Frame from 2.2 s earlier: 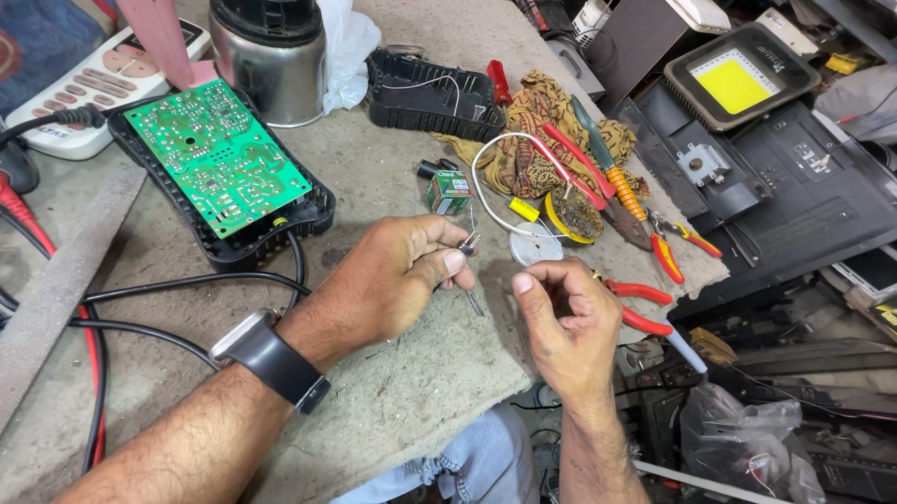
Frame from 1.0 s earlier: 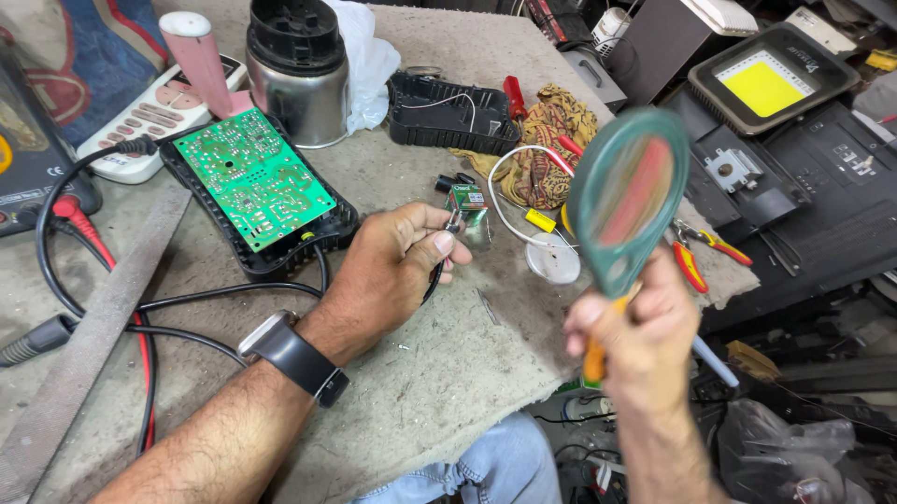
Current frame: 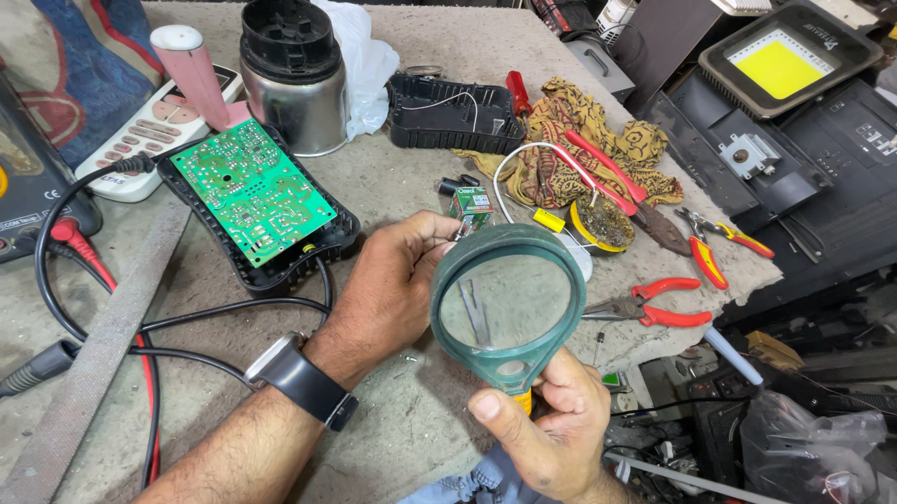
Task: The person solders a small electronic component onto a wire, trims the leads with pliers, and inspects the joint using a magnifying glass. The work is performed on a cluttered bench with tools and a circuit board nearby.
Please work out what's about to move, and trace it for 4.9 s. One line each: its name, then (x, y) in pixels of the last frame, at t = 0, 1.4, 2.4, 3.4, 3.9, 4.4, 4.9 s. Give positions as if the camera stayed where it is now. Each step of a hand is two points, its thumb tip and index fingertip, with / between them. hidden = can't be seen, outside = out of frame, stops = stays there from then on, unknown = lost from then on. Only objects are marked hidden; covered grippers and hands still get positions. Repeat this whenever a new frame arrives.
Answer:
green magnifying glass with orange handle: (510, 325) (513, 331) (696, 205) (689, 209) stops
black cable with metal connector end: (461, 232) (460, 240) (458, 241) (469, 245) (470, 241) (470, 244) (478, 252)
small component with thin metal leads: (475, 312) (475, 312) (475, 312) (495, 276) (505, 259) (489, 290) (493, 261)
left hand: (454, 246)/(473, 242) (458, 248)/(472, 239) (456, 255)/(470, 245) (464, 257)/(472, 239) (462, 258)/(472, 245) (463, 260)/(468, 240) (469, 268)/(471, 242)
right hand: (483, 397)/(495, 350) (485, 398)/(500, 353) (654, 267)/(661, 254) (500, 306)/(513, 300) (533, 261)/(526, 247) (502, 297)/(504, 283) (505, 272)/(510, 256)

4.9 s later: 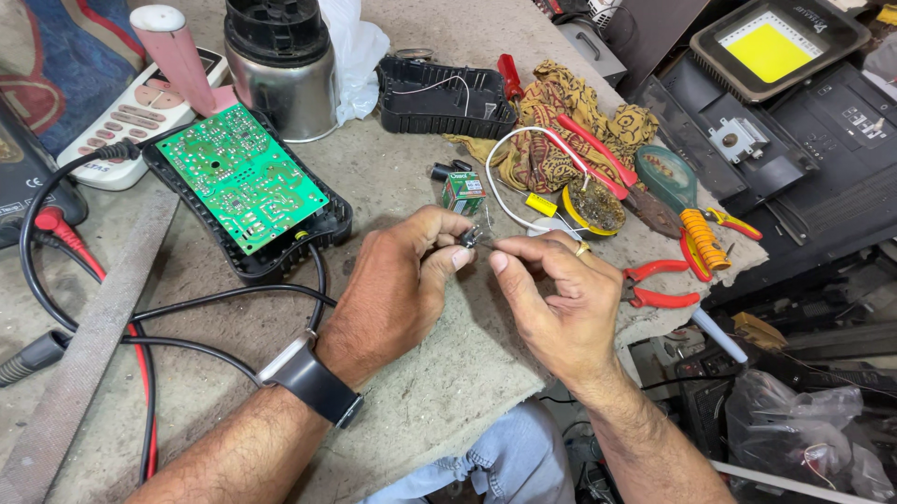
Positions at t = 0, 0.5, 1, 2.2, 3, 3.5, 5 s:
black cable with metal connector end: (469, 238) (468, 244) (469, 246) (479, 257) (478, 256) (479, 257) (475, 264)
small component with thin metal leads: (486, 245) (486, 251) (487, 257) (493, 263) (504, 259) stops
left hand: (461, 254)/(463, 228) (460, 254)/(465, 231) (465, 260)/(466, 236) (481, 275)/(482, 252) (474, 271)/(481, 250) (476, 272)/(483, 249) (466, 271)/(478, 261)
right hand: (498, 257)/(502, 242) (488, 281)/(491, 270) (499, 266)/(503, 257) (492, 275)/(496, 263) (514, 263)/(514, 261) (501, 276)/(505, 258) (501, 270)/(510, 265)

